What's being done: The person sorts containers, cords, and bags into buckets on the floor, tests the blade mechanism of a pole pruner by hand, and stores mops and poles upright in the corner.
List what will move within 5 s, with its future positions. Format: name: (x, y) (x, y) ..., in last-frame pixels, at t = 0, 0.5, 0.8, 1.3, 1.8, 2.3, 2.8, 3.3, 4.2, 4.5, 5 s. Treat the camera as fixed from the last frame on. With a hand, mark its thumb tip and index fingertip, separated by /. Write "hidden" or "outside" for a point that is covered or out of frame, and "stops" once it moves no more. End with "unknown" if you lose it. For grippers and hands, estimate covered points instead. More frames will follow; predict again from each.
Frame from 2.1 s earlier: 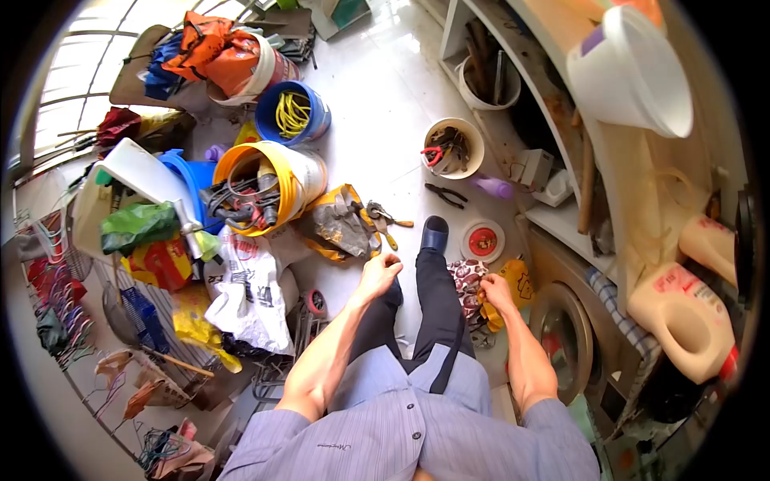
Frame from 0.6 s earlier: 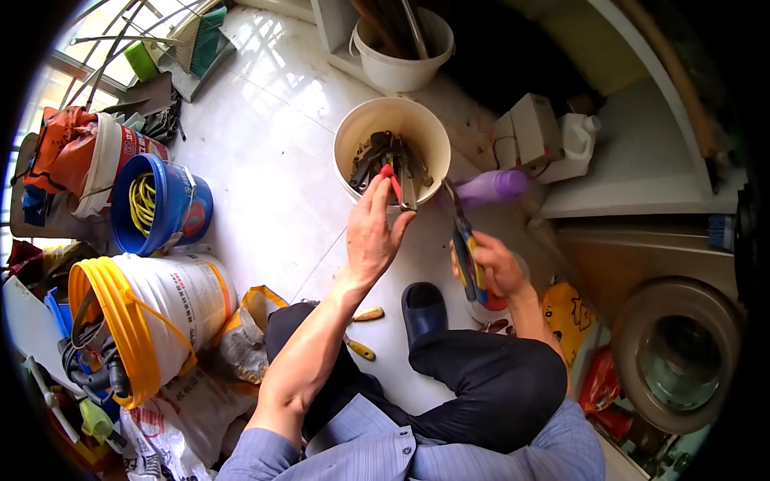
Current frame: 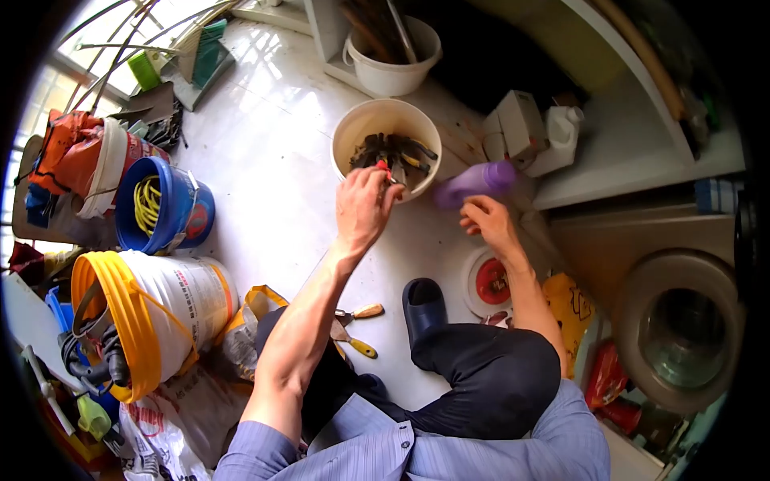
cream plastic tool bucket: (386, 150) (386, 150) (386, 150) (386, 150) (386, 150) (386, 150) (386, 161) (370, 172) (334, 222) (376, 169) (461, 104)
white lid with red label: (491, 283) (491, 283) (489, 279) (504, 272) (403, 135) (386, 142) (384, 144) (368, 157) (331, 216) (371, 156) (462, 81)
left hand: (400, 187)/(387, 171) (431, 197)/(430, 187) (409, 222)/(415, 191) (357, 236)/(348, 219) (338, 199)/(330, 194) (335, 161)/(332, 171) (354, 162)/(342, 164) (331, 163)/(329, 163) (294, 227)/(299, 232) (331, 162)/(331, 171) (436, 86)/(421, 89)
right hand: (468, 204)/(463, 204) (504, 288)/(514, 282) (509, 281)/(522, 283) (531, 287)/(533, 283) (462, 124)/(462, 125) (429, 139)/(444, 130) (424, 143)/(436, 145) (400, 175)/(413, 166) (375, 214)/(379, 201) (424, 152)/(418, 152) (498, 90)/(506, 96)

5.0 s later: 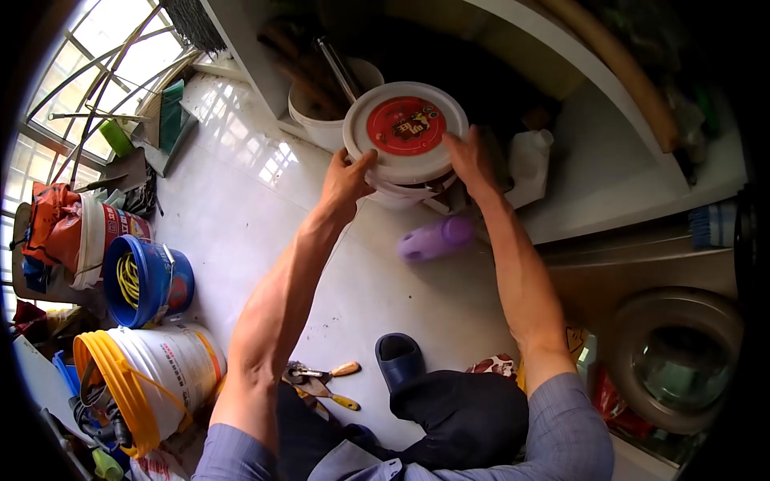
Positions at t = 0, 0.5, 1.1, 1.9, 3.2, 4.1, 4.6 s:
cream plastic tool bucket: (405, 159) (413, 146) (413, 151) (415, 127) (430, 123) (406, 144) (406, 144)
white lid with red label: (405, 130) (411, 128) (412, 125) (413, 118) (429, 92) (427, 112) (427, 112)
left hand: (370, 148)/(361, 149) (397, 149)/(393, 150) (396, 143)/(385, 156) (395, 139)/(389, 143) (406, 100)/(371, 121) (260, 291)/(260, 281) (211, 310)/(210, 302)
right hand: (444, 135)/(458, 138) (453, 137)/(465, 139) (472, 124)/(495, 112) (483, 103)/(495, 98) (496, 114)/(507, 95) (443, 225)/(466, 195) (346, 360)/(334, 344)

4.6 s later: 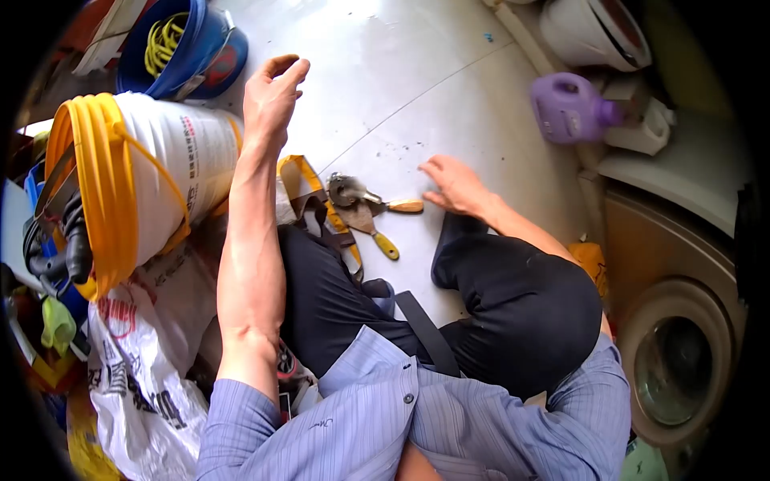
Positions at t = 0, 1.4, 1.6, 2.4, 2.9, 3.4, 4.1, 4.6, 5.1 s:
bunch of scrapers with a metal clamp: (367, 213) (366, 208) (374, 181) (408, 148) (496, 81) hidden hidden hidden hidden
yellow and grey tote bag: (310, 214) (310, 214) (310, 214) (310, 214) (310, 214) (310, 214) (308, 225) (352, 156) (446, 136)
left hand: (307, 60)/(299, 58) (330, 190)/(324, 168) (339, 169)/(321, 156) (413, 85)/(413, 99) (471, 34)/(447, 8) (370, 56)/(354, 40) (249, 216)/(263, 164) (233, 185)/(263, 123) (340, 100)/(387, 34)
right hand: (429, 194)/(424, 170) (404, 211)/(405, 210) (409, 196)/(407, 193) (430, 185)/(442, 160) (517, 96)/(521, 84) outside/(598, 7) (360, 216)/(353, 187) (418, 105)/(403, 92) (500, 253)/(519, 230)

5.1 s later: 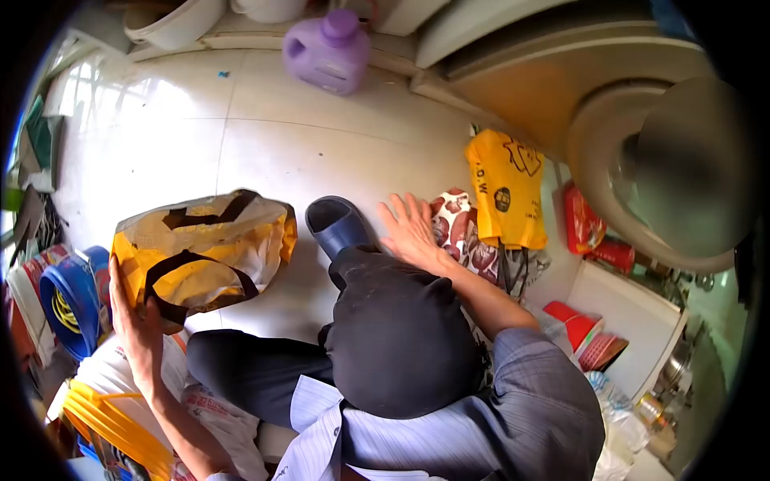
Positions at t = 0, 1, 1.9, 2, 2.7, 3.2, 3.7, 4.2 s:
yellow and grey tote bag: (205, 255) (262, 195) (469, 305) stops
stacked white buckets with yellow rims: (114, 415) (114, 415) (121, 437) (121, 434) (109, 411) (110, 419) stops
left hand: (142, 307)/(111, 257) (202, 261)/(169, 191) (115, 421)/(90, 417) (113, 426)/(88, 425) (100, 421)/(99, 424) (93, 415)/(98, 416) (95, 416)/(98, 417) (83, 423)/(91, 423)
right hand: (385, 239)/(382, 207) (439, 201)/(455, 155) (386, 187)/(386, 169) (368, 187)/(368, 171) (303, 202)/(313, 194) (292, 348)/(326, 294) (21, 286)/(41, 235) unknown

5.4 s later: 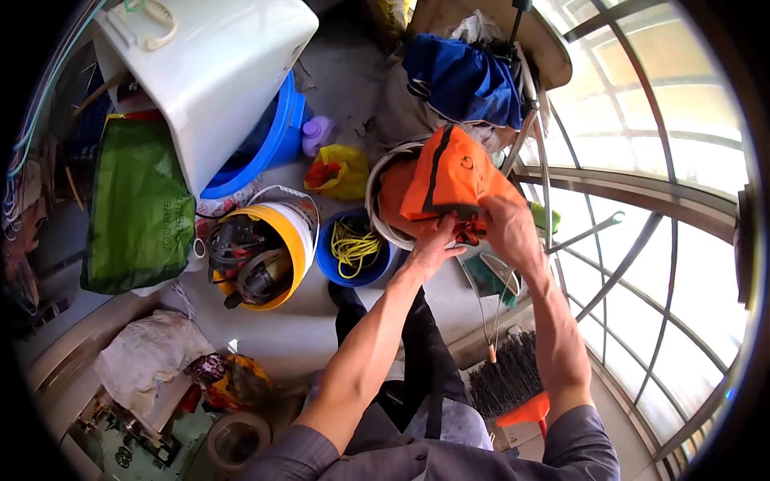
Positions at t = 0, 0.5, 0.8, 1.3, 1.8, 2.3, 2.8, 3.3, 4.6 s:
orange bag of red wires: (457, 180) (361, 298) (343, 316) (341, 264) (344, 256) (344, 256) (344, 256) (344, 256) hidden
orange bag with white characters: (397, 192) (397, 192) (397, 192) (397, 192) (422, 195) (438, 195) (375, 292) (338, 277) (345, 258)
left hand: (449, 214)/(457, 215) (341, 313)/(346, 322) (327, 315)/(323, 332) (321, 275)/(320, 281) (404, 230)/(382, 215) (393, 201)/(397, 188) (307, 338)/(303, 321) (302, 310)/(302, 303) (394, 268)/(386, 252)
right hand: (486, 217)/(485, 211) (378, 347)/(378, 341) (359, 319)/(366, 323) (377, 273)/(382, 255) (469, 203)/(478, 203) (475, 220)/(476, 220) (434, 348)/(430, 326) (345, 290)/(348, 283) (391, 211)/(405, 178)

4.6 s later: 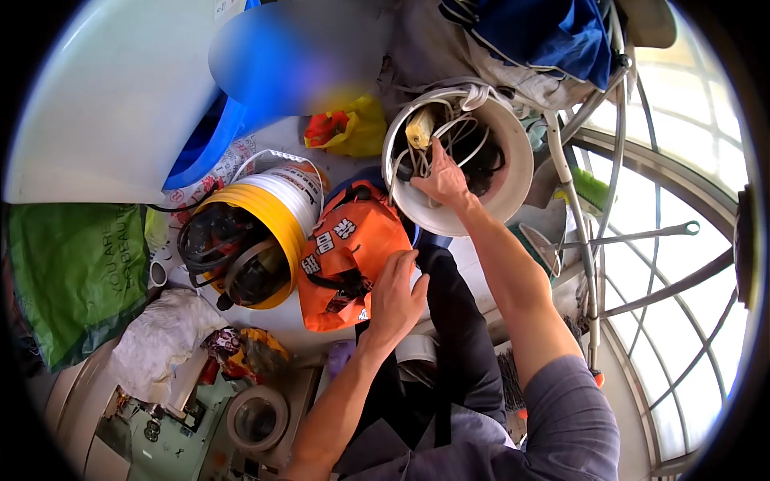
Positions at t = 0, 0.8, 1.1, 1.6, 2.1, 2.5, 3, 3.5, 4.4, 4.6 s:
yellowed power strip with coiled cord: (426, 135) (457, 215) (424, 303) (399, 311) (340, 308) (334, 312) (335, 313) (346, 308) (345, 309) (339, 315)
left hand: (424, 277)/(413, 253) (396, 250)/(429, 253) (398, 296)/(436, 289) (381, 313)/(431, 317) (337, 313)/(354, 317) (331, 314)/(355, 311) (330, 315)/(358, 298) (343, 310)/(360, 312) (343, 315)/(366, 304) (337, 312)/(364, 308)
right hand: (418, 180)/(436, 136) (456, 296)/(457, 286) (413, 380)/(406, 373) (390, 395)/(387, 386) (397, 427)/(388, 407) (484, 243)/(483, 229) (468, 187)/(468, 182) (448, 180)/(451, 162) (412, 245)/(413, 246) (511, 257)/(495, 249)

